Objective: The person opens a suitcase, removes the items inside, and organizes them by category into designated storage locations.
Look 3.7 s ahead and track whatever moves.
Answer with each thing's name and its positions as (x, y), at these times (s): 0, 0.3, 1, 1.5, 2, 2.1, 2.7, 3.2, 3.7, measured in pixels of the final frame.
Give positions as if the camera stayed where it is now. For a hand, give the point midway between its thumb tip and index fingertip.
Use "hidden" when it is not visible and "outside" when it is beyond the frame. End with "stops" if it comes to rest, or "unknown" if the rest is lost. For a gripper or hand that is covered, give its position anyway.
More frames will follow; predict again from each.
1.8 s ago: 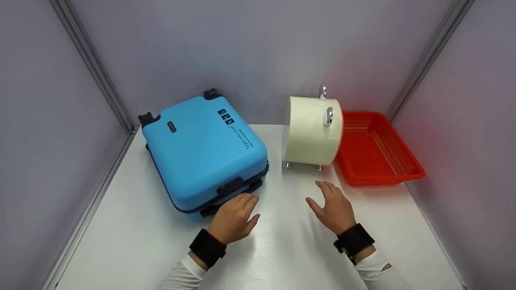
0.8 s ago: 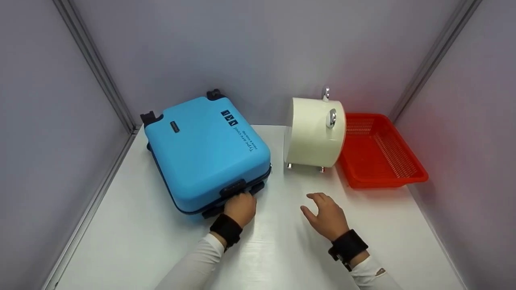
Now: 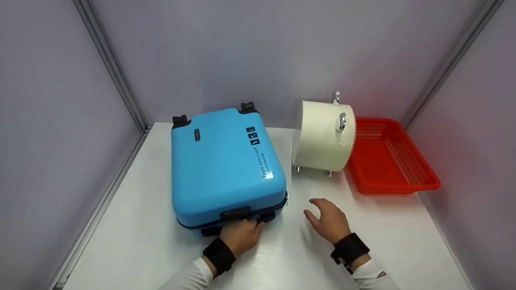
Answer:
blue hard-shell suitcase: (228, 168) (231, 167) (238, 154) stops
left hand: (258, 227) (255, 230) (258, 213) (256, 212) (243, 212) (243, 211) (244, 212) (244, 210) (250, 211)
right hand: (307, 205) (305, 205) (295, 194) (288, 192) (293, 193) (292, 193) (286, 208) (262, 208) (261, 200)

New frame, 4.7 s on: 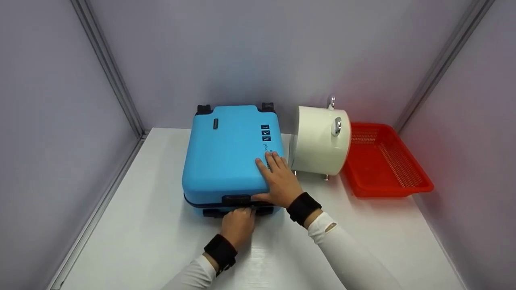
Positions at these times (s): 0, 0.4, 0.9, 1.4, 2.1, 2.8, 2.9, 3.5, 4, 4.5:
left hand: (253, 214) (244, 217) (222, 220) (203, 221) (185, 213) (185, 201) (182, 192) (191, 159) (191, 168) (203, 188)

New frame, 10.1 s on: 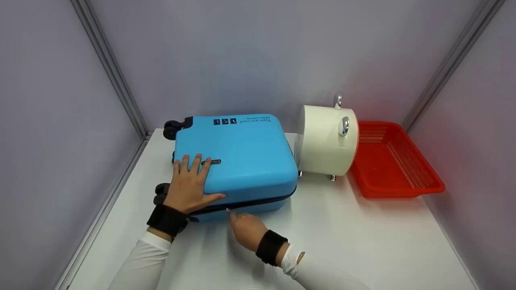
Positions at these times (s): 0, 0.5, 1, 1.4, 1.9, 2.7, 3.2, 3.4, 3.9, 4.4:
left hand: (219, 176) (219, 177) (225, 197) (230, 220) (228, 217) (185, 224) (174, 212) (171, 206) (172, 187) (172, 193)
right hand: (235, 217) (244, 202) (266, 173) (269, 174) (269, 173) (269, 173) (269, 174) (269, 175) (269, 178) (261, 180)

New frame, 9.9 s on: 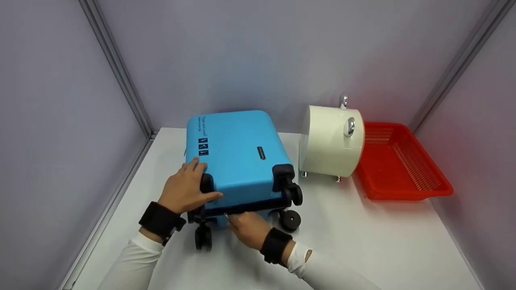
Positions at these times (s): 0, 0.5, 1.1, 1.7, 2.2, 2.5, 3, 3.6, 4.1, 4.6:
left hand: (215, 179) (222, 192) (228, 226) (226, 222) (214, 227) (194, 225) (186, 203) (180, 192) (221, 190) (236, 190)
right hand: (231, 223) (251, 196) (267, 174) (270, 175) (278, 174) (278, 173) (278, 173) (277, 173) (285, 184) (279, 172)

